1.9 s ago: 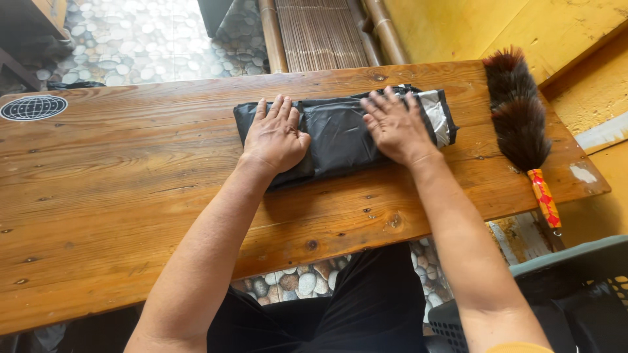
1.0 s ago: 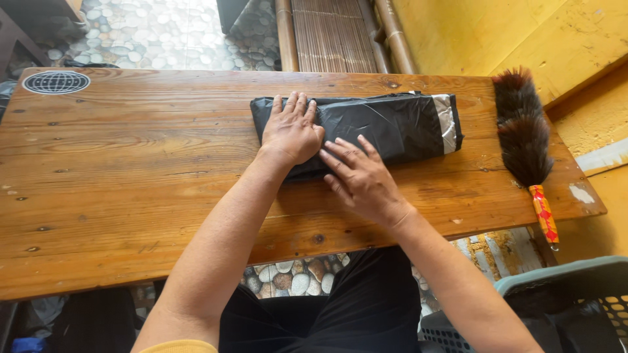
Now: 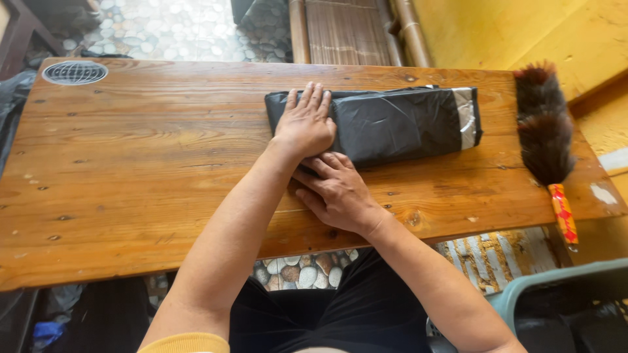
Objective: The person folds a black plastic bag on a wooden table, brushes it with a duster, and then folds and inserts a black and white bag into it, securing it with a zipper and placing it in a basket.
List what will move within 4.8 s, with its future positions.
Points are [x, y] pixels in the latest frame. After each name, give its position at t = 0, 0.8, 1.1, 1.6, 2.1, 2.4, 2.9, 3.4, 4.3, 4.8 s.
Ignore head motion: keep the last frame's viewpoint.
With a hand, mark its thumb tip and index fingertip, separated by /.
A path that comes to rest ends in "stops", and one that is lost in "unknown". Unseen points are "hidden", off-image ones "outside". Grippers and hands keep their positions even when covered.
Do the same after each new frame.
folded black plastic sheet with silver stripe: [373, 126] [376, 123] [376, 125] [354, 126] [339, 127] [340, 125] [338, 125] [342, 123] [329, 115] [303, 120]
left hand: [332, 126]/[329, 100] [334, 126]/[330, 101] [333, 125]/[329, 99] [333, 125]/[330, 100] [337, 130]/[364, 110] [339, 130]/[356, 125] [332, 135]/[361, 125] [330, 135]/[357, 124] [335, 130]/[333, 106] [289, 78]/[280, 74]
right hand: [296, 197]/[289, 178] [425, 127]/[429, 130] [415, 129]/[427, 131] [416, 136]/[409, 113] [401, 147]/[380, 131] [369, 166]/[362, 134] [369, 151]/[356, 142] [383, 138]/[402, 146] [349, 156]/[366, 127] [322, 171]/[308, 139]

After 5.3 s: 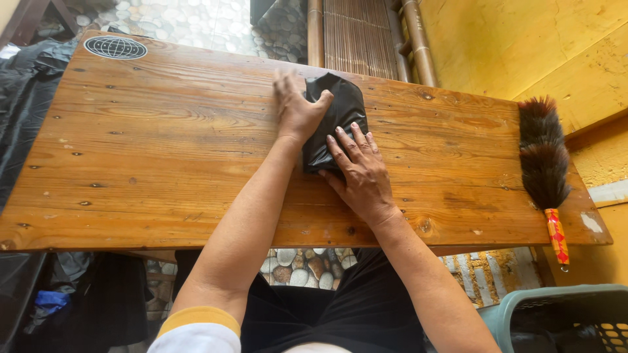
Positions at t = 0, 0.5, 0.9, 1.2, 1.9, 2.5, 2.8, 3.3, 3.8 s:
folded black plastic sheet with silver stripe: [334, 120] [339, 118] [341, 106] [348, 103] [384, 131] [371, 144] [364, 160] [339, 141] [330, 136]
left hand: [334, 95]/[294, 70] [347, 89]/[320, 95] [326, 71]/[314, 87] [328, 78]/[314, 92] [391, 137]/[356, 137] [364, 177]/[349, 157] [374, 167]/[351, 134] [343, 150]/[330, 135] [350, 150]/[329, 143]
right hand: [319, 176]/[327, 142] [332, 174]/[333, 145] [358, 136]/[367, 130] [373, 124]/[380, 124] [423, 99]/[420, 117] [410, 65]/[419, 103] [355, 88]/[352, 104] [346, 66]/[355, 87] [349, 64]/[337, 106]

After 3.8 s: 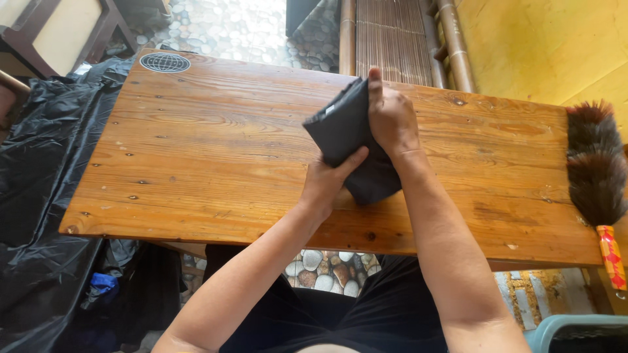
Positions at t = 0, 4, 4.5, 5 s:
folded black plastic sheet with silver stripe: [355, 142] hidden [404, 159] [419, 166]
black VISION pouch with blue zipper: hidden outside [252, 108] [321, 106]
left hand: [375, 156]/[355, 149] outside [283, 132]/[279, 131] [350, 128]/[337, 111]

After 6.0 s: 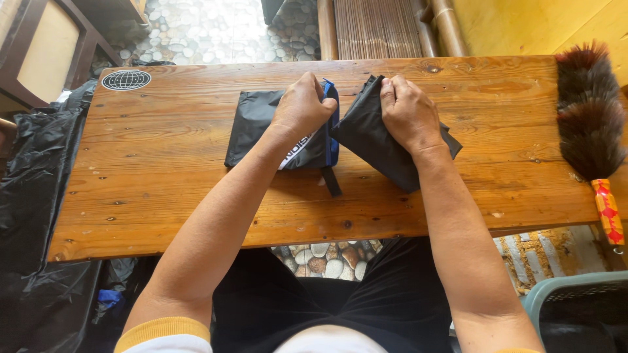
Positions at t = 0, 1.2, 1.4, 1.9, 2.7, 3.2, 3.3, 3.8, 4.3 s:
folded black plastic sheet with silver stripe: [391, 135] [374, 137] [375, 137] [379, 134] [376, 138] [371, 143] [367, 136] [374, 146] hidden
black VISION pouch with blue zipper: [282, 129] [264, 115] [265, 112] [265, 90] [302, 56] [315, 54] [319, 48] [387, 65] [387, 111]
left hand: [330, 107]/[321, 102] [329, 93]/[326, 94] [331, 96]/[328, 97] [346, 117]/[343, 109] [331, 129]/[327, 137] [354, 126]/[341, 123] [352, 122]/[339, 115] [365, 141]/[349, 117] [360, 167]/[352, 126]
right hand: [387, 87]/[390, 101] [332, 109]/[344, 87] [332, 110]/[343, 83] [351, 113]/[344, 86] [385, 90]/[382, 75] [402, 80]/[398, 69] [404, 77]/[401, 68] [411, 124]/[421, 107] [390, 162]/[399, 123]

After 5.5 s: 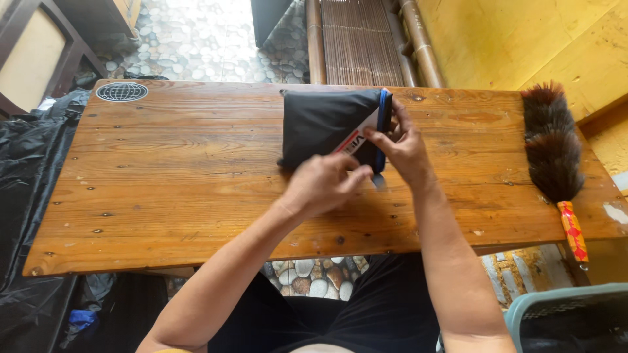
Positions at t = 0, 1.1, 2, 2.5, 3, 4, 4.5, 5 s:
black VISION pouch with blue zipper: [334, 129] [321, 159] [330, 153] [334, 159] [328, 162] [326, 166] [325, 169] [328, 171]
left hand: [373, 175]/[363, 178] [347, 135]/[330, 127] [344, 155]/[327, 114] [342, 172]/[332, 123] [333, 154]/[328, 134] [335, 155]/[325, 141] [332, 145]/[322, 141] [336, 143]/[328, 140]
right hand: [363, 136]/[382, 101] [350, 141]/[344, 127] [353, 149]/[349, 133] [348, 164]/[341, 152] [342, 163]/[341, 150] [344, 163]/[337, 147] [354, 171]/[361, 120] [359, 159]/[360, 144]

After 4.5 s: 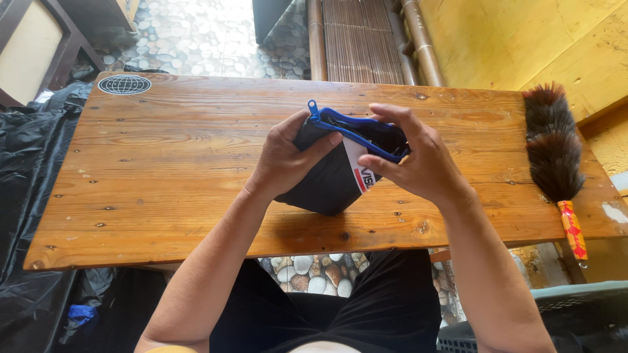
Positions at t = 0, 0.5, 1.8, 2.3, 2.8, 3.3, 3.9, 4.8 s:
left hand: [343, 140]/[334, 136] [348, 137]/[340, 135] [379, 133]/[369, 144] [377, 136]/[367, 145] stops
right hand: [364, 167]/[373, 116] [369, 155]/[370, 140] [379, 171]/[384, 179] [379, 172]/[383, 157] [380, 166]/[373, 154] [380, 146]/[376, 135] [379, 145]/[368, 132] [369, 150]/[372, 137]

